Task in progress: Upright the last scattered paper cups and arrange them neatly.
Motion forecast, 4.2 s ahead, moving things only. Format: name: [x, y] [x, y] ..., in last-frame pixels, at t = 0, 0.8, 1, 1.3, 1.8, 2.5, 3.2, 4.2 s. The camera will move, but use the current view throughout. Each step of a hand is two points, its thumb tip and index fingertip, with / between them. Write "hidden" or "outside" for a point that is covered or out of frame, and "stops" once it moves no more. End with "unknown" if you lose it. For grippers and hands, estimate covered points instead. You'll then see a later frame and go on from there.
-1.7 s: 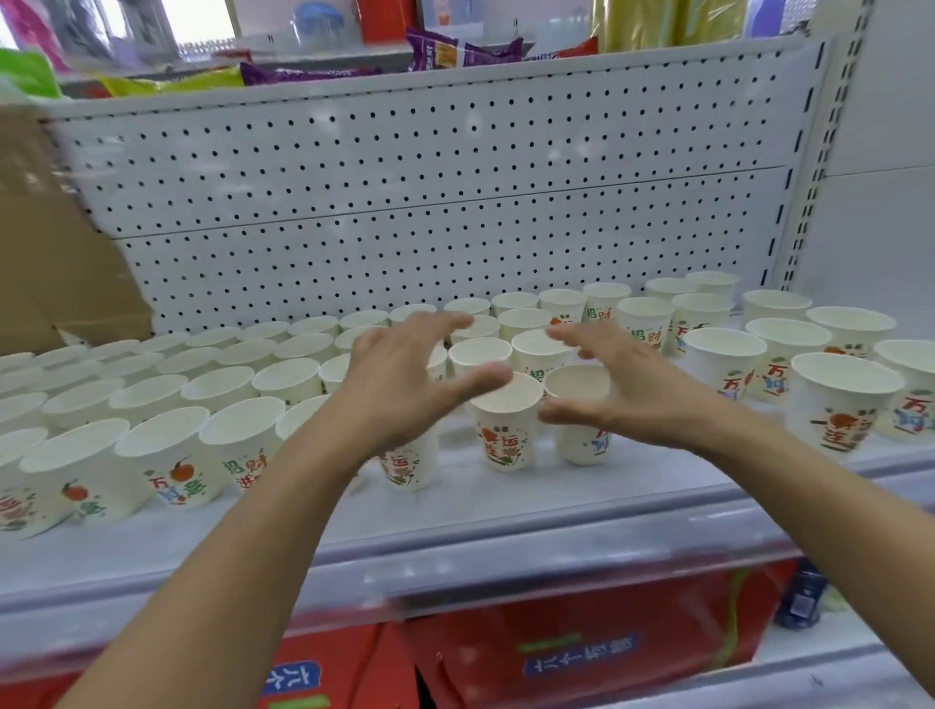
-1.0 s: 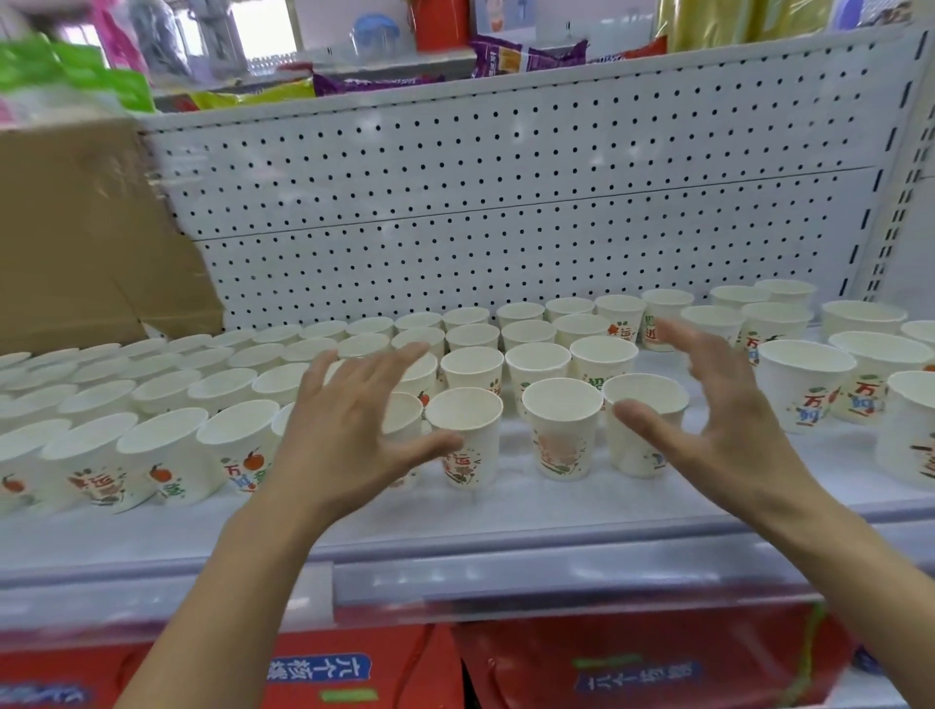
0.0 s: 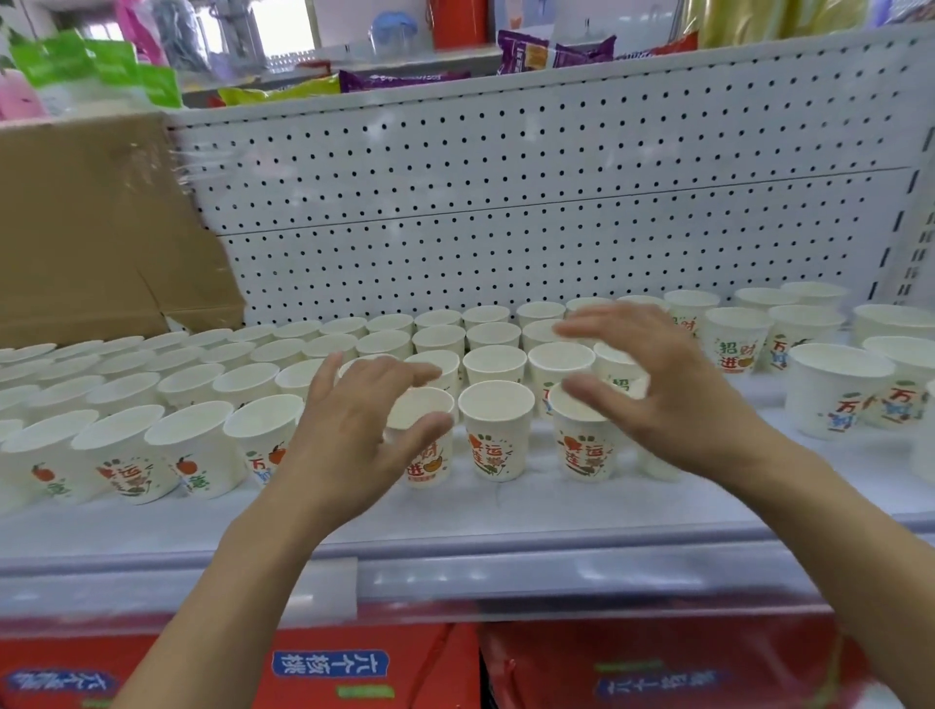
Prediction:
white paper cup with red-blue lettering: [657, 446] [655, 419] [642, 420] stops
white paper cup with green-red lettering: [735, 339] [735, 339] [735, 339] [735, 339] [735, 339] [740, 340] [658, 343] hidden
white paper cup with red-blue lettering: [804, 332] [804, 332] [804, 332] [804, 332] [804, 332] [805, 334] [719, 336] [718, 327]
white paper cup with red-blue lettering: [836, 389] [836, 389] [836, 389] [836, 389] [836, 389] [836, 389] [836, 389] [718, 368]
white paper cup with red-blue lettering: [906, 380] [906, 380] [906, 380] [906, 380] [906, 380] [906, 380] [906, 380] [794, 367]
left hand: [451, 409]/[444, 368] [642, 410]/[595, 349] [668, 356]/[636, 326] [678, 280]/[678, 280] [658, 315]/[658, 307] [786, 327]/[743, 295] [694, 331]/[657, 295] [746, 365]/[732, 312]
right hand: [562, 374]/[554, 327] [656, 436]/[659, 351] [722, 362]/[705, 317] [750, 266]/[739, 272] [694, 308]/[692, 308] [785, 315]/[779, 267] [718, 322]/[703, 282] [810, 363]/[747, 319]

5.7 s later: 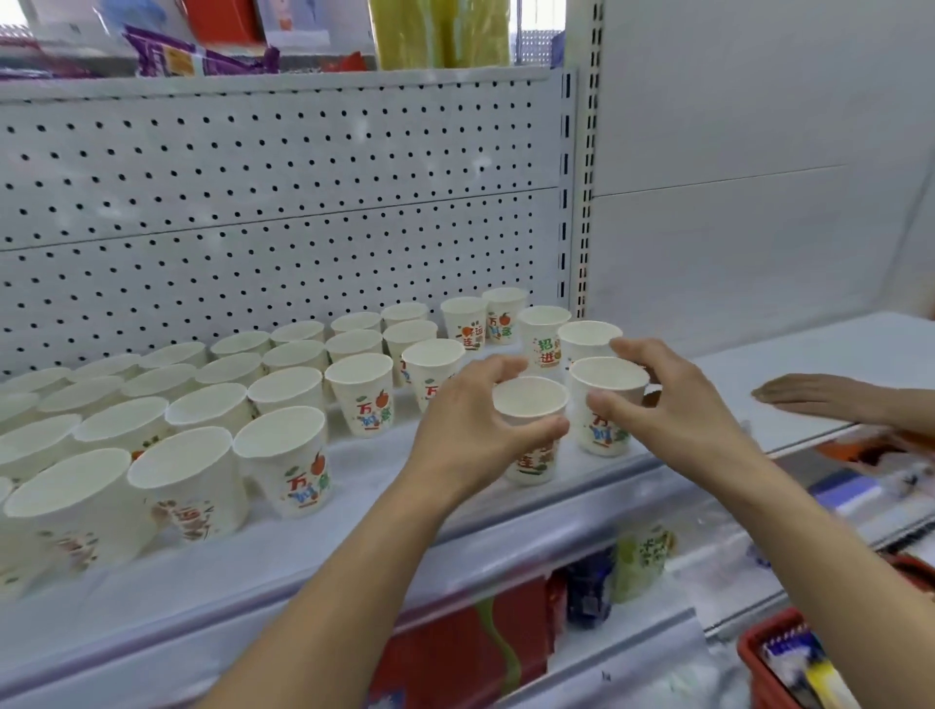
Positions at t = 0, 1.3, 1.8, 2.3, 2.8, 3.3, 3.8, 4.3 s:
white paper cup with red lettering: [529, 427] [376, 438] [368, 440] stops
white paper cup with red-blue lettering: [606, 403] [459, 419] [449, 415] stops
white paper cup with red lettering: [465, 322] [465, 322] [465, 322] [466, 322] [457, 325] [459, 328] [447, 314] [447, 314]
white paper cup with red-blue lettering: [504, 313] [504, 313] [504, 313] [502, 317] [499, 318] [500, 314] [481, 321] [474, 337]
left hand: [572, 424]/[530, 359] [398, 428]/[371, 383] [437, 299]/[426, 287] [467, 313]/[471, 305] [457, 307]/[469, 303] [456, 314]/[464, 307] [430, 306]/[429, 312] [420, 320]/[423, 322]
right hand: [589, 395]/[606, 339] [443, 416]/[448, 384] [515, 301]/[509, 286] [509, 308]/[505, 306] [510, 300]/[495, 283] [521, 290]/[514, 290] [500, 298]/[496, 296] [498, 295]/[480, 312]

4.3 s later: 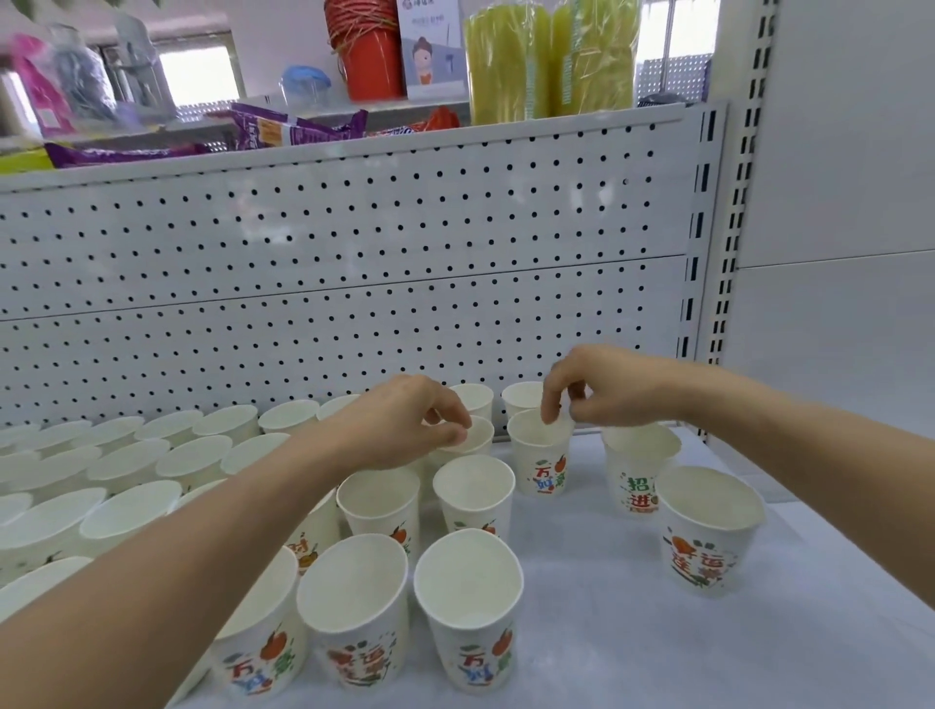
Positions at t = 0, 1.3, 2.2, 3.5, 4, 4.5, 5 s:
white paper cup with red-blue lettering: [470, 607] [470, 607] [462, 626] [465, 603] [474, 611] [470, 617] [459, 642]
white paper cup with red-blue lettering: [539, 450] [527, 432] stops
white paper cup with green-red lettering: [640, 468] [555, 508] [550, 497] [550, 497] [546, 494] [536, 497] [536, 497]
white paper cup with red lettering: [707, 528] [707, 528] [616, 596] [582, 613] [582, 613] [579, 627] [587, 629]
left hand: [466, 429]/[471, 428] [466, 510]/[470, 513] [493, 618]/[511, 527] [437, 460]/[453, 437] [454, 646]/[463, 605] [480, 646]/[497, 617] outside/[482, 603]
right hand: [575, 404]/[548, 425] [544, 508]/[549, 511] [600, 648]/[580, 520] [555, 405]/[557, 429] [551, 462]/[558, 470] [576, 674]/[576, 629] [586, 675]/[581, 638]

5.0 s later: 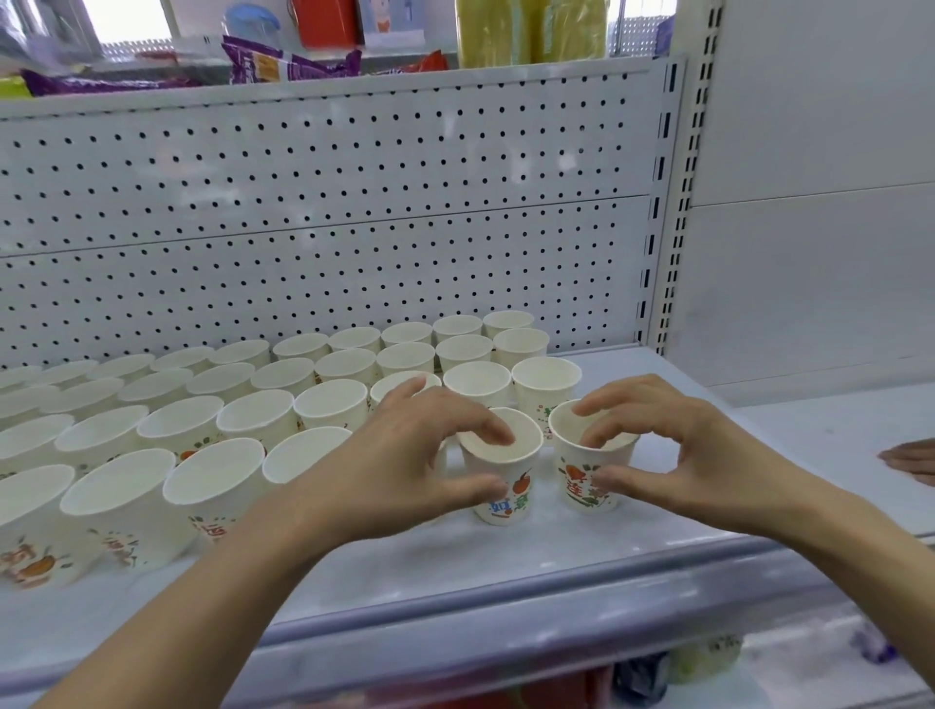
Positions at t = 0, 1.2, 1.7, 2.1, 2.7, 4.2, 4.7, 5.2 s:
white paper cup with red lettering: hidden hidden [214, 519] [214, 519] [222, 501] [250, 487] stops
white paper cup with red-blue lettering: [325, 497] [325, 497] [325, 497] [325, 497] [323, 483] [341, 473] stops
white paper cup with red-blue lettering: [501, 465] [486, 462] [477, 472] stops
white paper cup with red lettering: [590, 456] [568, 488] [579, 459] [577, 450] stops
left hand: [516, 488]/[518, 435] [427, 468]/[417, 398] [309, 420]/[330, 383] [176, 428]/[212, 396] [213, 509]/[228, 462] [150, 518]/[156, 451] unknown
right hand: [593, 480]/[589, 456] [494, 470]/[497, 457] [568, 477]/[566, 381] [497, 433]/[503, 355] [301, 496]/[311, 478] [325, 442]/[321, 401] unknown

